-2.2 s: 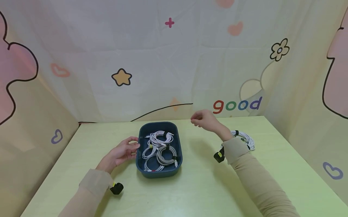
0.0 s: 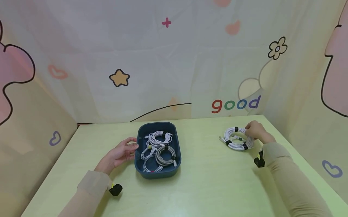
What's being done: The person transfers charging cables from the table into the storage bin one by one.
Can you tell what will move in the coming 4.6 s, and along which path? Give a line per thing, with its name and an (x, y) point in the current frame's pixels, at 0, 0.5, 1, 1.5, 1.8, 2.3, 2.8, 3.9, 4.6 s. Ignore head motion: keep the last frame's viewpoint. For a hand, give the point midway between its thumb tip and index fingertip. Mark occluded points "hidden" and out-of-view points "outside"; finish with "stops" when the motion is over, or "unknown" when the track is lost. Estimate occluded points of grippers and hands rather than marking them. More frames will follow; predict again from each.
large white coiled cable with three black straps: (238, 139) (236, 139) (233, 138) (229, 137) (227, 136) (222, 135) (216, 134) (202, 130) (191, 129)
right hand: (244, 130) (240, 131) (237, 131) (233, 129) (231, 128) (227, 127) (221, 126) (209, 123) (198, 122)

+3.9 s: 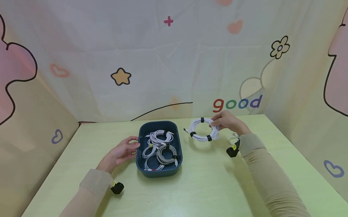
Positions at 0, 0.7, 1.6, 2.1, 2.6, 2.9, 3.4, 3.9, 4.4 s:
large white coiled cable with three black straps: (204, 130) (192, 129) (175, 130) (168, 131) (163, 134) (161, 138) stops
right hand: (210, 122) (199, 121) (183, 122) (177, 123) (172, 124) (172, 121) (196, 118) (222, 122) (238, 134)

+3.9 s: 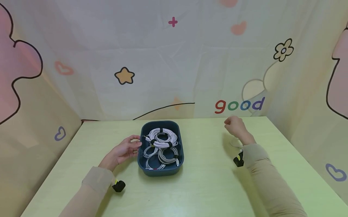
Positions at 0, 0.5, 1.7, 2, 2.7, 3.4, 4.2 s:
short white looped cable with green tie: (237, 142) (237, 142) (235, 143) (231, 141) (222, 136) (212, 132) (196, 132)
right hand: (224, 123) (240, 136) (238, 138) (233, 135) (224, 131) (215, 127) (199, 126)

